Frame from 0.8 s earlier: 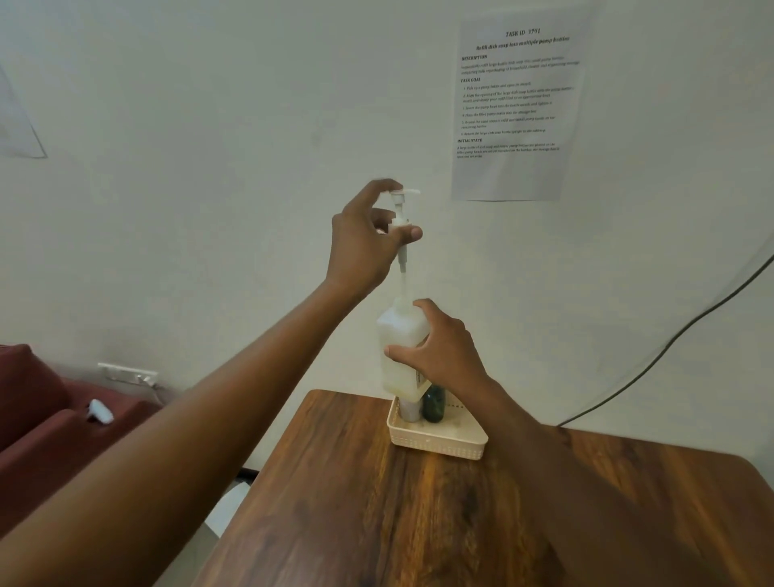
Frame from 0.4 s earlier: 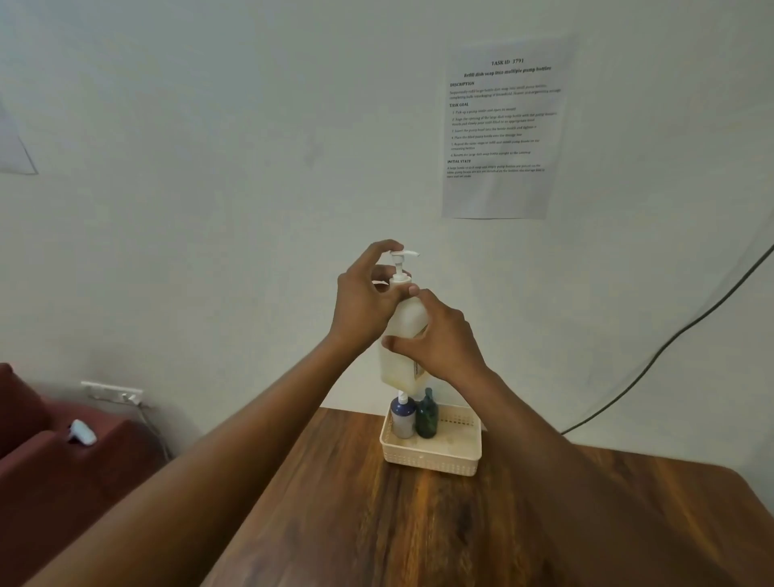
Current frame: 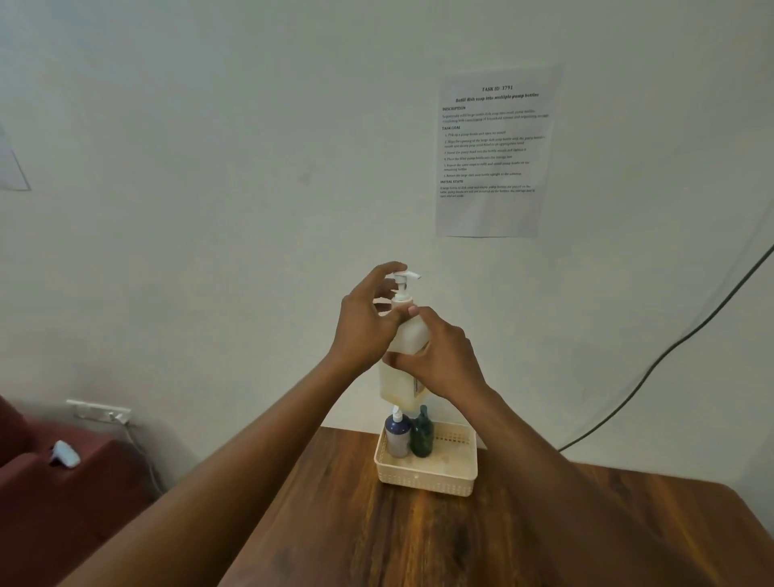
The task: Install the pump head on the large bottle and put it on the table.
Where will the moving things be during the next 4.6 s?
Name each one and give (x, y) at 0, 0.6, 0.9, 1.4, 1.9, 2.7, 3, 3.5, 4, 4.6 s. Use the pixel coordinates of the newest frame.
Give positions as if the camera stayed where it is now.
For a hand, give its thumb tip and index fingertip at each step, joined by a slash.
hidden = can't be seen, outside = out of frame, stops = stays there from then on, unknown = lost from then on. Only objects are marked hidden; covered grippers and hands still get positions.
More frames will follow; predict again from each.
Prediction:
white pump head: (402, 292) (418, 273) (421, 268) (428, 258) (435, 255) (437, 242) (437, 249) (449, 244) (465, 256) (533, 300)
large translucent soap bottle: (405, 358) (417, 342) (421, 338) (427, 328) (429, 330) (434, 318) (436, 325) (450, 324) (464, 332) (520, 358)
left hand: (416, 301)/(404, 266) (421, 287)/(419, 270) (417, 277)/(430, 268) (426, 266)/(439, 261) (437, 266)/(447, 259) (435, 252)/(447, 245) (440, 267)/(447, 259) (460, 255)/(457, 264) (463, 269)/(470, 268) (476, 311)/(458, 285)
right hand: (382, 350)/(411, 307) (398, 331)/(425, 292) (401, 327)/(427, 285) (408, 316)/(435, 272) (412, 317)/(435, 272) (415, 309)/(435, 262) (423, 321)/(429, 274) (432, 315)/(443, 273) (448, 323)/(461, 279) (512, 345)/(531, 319)

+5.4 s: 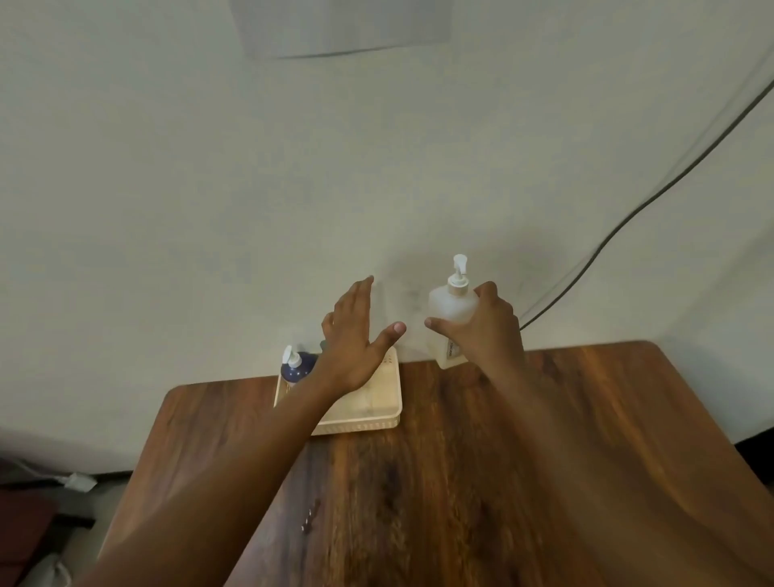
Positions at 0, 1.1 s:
white pump head: (458, 274) (452, 328)
large translucent soap bottle: (452, 323) (446, 351)
left hand: (400, 318)/(371, 276) (375, 352)/(348, 325)
right hand: (424, 320)/(472, 297) (420, 354)/(462, 340)

